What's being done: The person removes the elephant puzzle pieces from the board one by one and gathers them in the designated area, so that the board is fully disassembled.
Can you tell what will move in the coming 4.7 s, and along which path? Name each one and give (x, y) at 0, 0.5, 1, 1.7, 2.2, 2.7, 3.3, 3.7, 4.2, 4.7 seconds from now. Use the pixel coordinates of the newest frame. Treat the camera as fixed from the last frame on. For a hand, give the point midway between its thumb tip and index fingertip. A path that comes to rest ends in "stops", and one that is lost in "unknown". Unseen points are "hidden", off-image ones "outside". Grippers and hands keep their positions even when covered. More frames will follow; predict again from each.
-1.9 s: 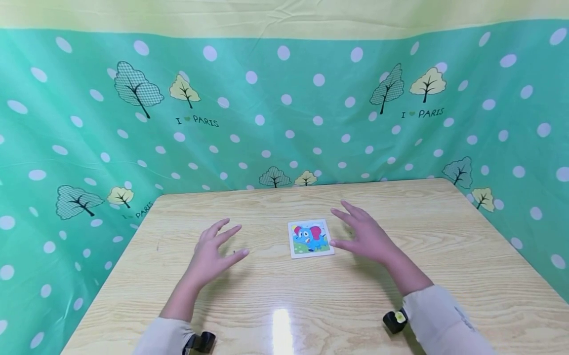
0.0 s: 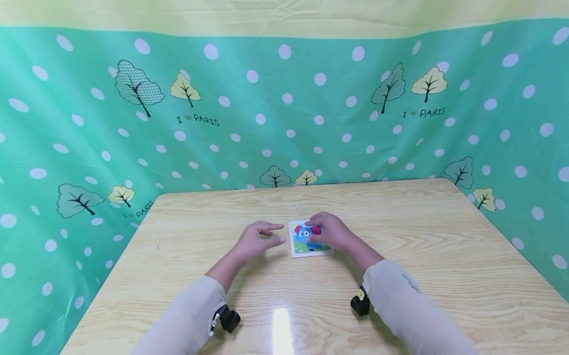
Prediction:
left hand: (280, 234) (287, 233) (291, 231) (292, 230) (291, 231) (291, 233) (291, 231) (292, 229) (292, 230) (287, 228)

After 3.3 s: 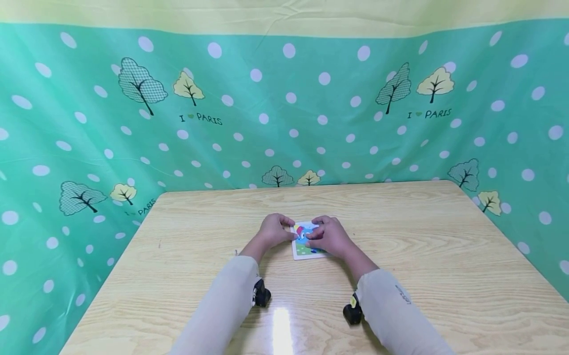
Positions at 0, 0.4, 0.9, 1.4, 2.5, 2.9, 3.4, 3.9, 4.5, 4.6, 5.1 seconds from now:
puzzle piece with pink elephant ear: (299, 229) (299, 229) (298, 228) (294, 228) (273, 220) stops
left hand: (293, 232) (294, 230) (294, 230) (289, 228) (268, 222) (267, 221) (267, 222) (268, 223) (273, 225) (274, 226) (282, 231)

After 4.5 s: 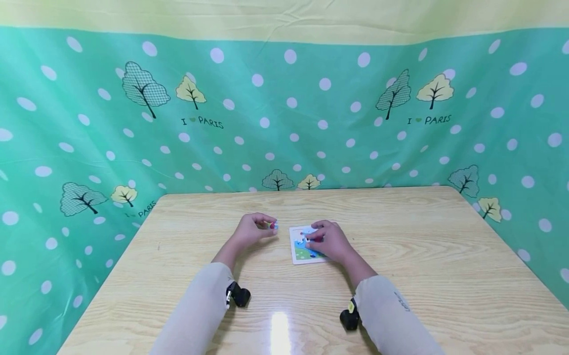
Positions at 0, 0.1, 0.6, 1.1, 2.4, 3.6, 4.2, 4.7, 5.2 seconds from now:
blue elephant trunk puzzle piece: (300, 245) (300, 245) (300, 245) (300, 245) (301, 245) (300, 243) (300, 241) (290, 232) (277, 232)
left hand: (273, 228) (274, 229) (281, 234) (292, 241) (296, 249) (296, 244) (294, 239) (283, 233) (271, 232)

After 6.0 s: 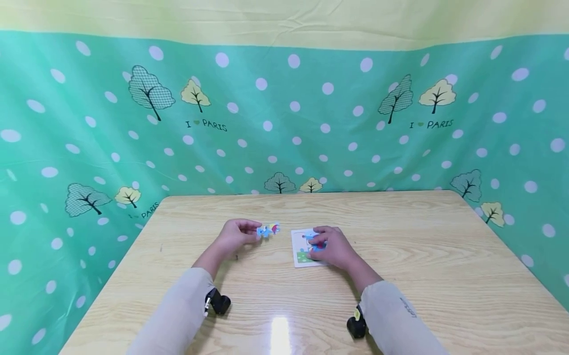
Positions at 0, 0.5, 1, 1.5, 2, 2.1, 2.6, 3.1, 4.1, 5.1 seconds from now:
left hand: (256, 234) (251, 229) (253, 227) (253, 225) (252, 228) (256, 229) (268, 236) (282, 241) (302, 253) (300, 258)

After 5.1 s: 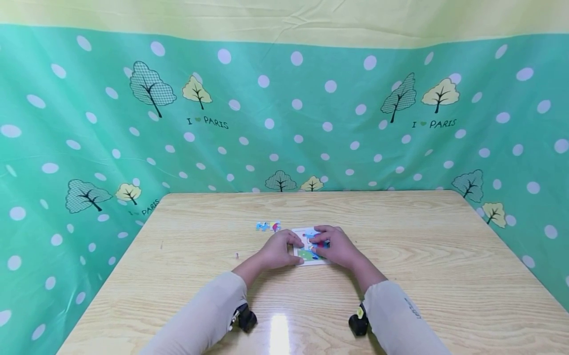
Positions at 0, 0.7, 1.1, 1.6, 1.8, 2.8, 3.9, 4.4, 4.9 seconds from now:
green grass puzzle piece: (304, 254) (304, 253) (301, 250) (293, 244) (289, 242) (270, 236) (251, 228) (247, 224) (245, 225)
left hand: (301, 257) (301, 255) (297, 248) (288, 243) (284, 242) (263, 236) (243, 227) (238, 224) (237, 225)

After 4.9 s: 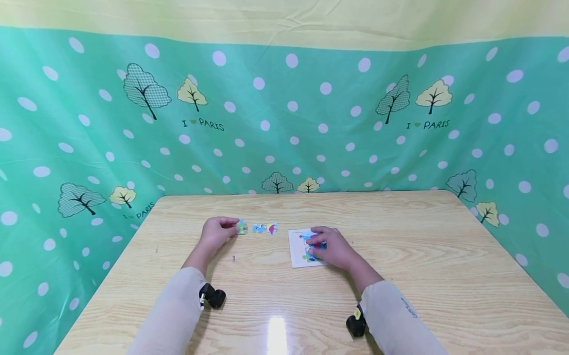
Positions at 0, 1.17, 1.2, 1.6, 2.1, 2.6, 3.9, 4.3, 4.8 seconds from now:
left hand: (234, 227) (238, 226) (239, 226) (247, 227) (262, 229) (274, 234) (300, 239) stops
right hand: (305, 249) (305, 248) (305, 248) (305, 249) (305, 249) (309, 246) (314, 240) stops

